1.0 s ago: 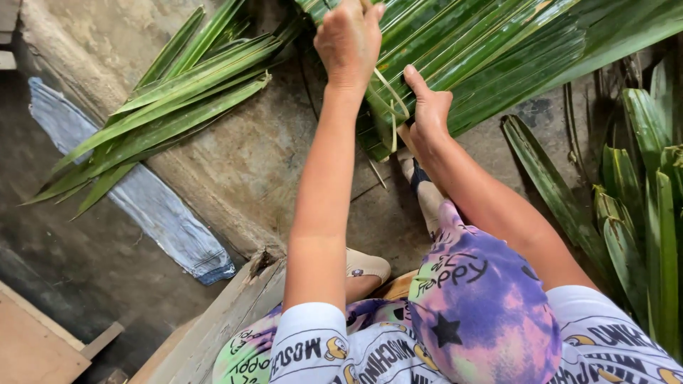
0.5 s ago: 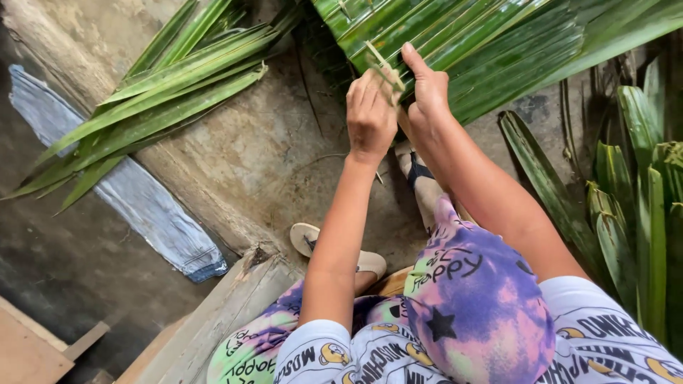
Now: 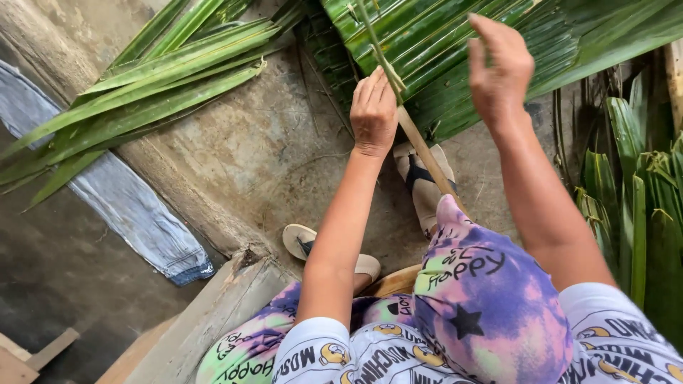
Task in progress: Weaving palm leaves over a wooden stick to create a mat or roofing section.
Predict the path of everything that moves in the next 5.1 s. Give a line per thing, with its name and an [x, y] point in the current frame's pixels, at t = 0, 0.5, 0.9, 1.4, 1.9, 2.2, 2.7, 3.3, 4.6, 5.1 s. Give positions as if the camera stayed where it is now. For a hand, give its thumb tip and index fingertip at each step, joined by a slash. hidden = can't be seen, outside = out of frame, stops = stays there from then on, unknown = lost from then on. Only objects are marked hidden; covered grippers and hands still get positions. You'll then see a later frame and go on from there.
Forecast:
thin pale binding strip: [388, 70] [397, 75] [423, 125] [409, 108] [419, 119] [435, 132] [435, 142] [410, 112] [407, 117] [408, 123]
left hand: [389, 84]/[390, 75] [397, 81]/[398, 80] [457, 162]/[458, 149] [435, 121]/[434, 117] [468, 137]/[462, 144] [469, 160]/[475, 161] [487, 190]/[487, 180] [455, 130]/[449, 136] [450, 133]/[445, 141] [447, 138]/[446, 144]
right hand: [465, 41]/[461, 29] [401, 57]/[395, 16] [403, 57]/[401, 15] [402, 58]/[407, 14] [405, 58]/[407, 16] [401, 53]/[408, 12] stops

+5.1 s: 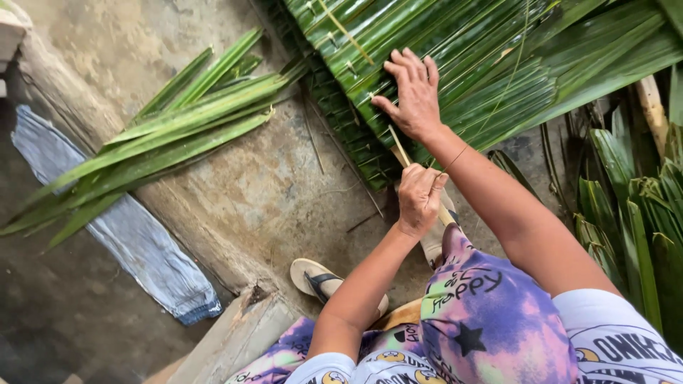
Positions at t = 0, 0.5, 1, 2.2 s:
right hand: [370, 99]/[388, 63] [371, 99]/[388, 64] [371, 101]/[390, 64] [389, 88]/[401, 44]

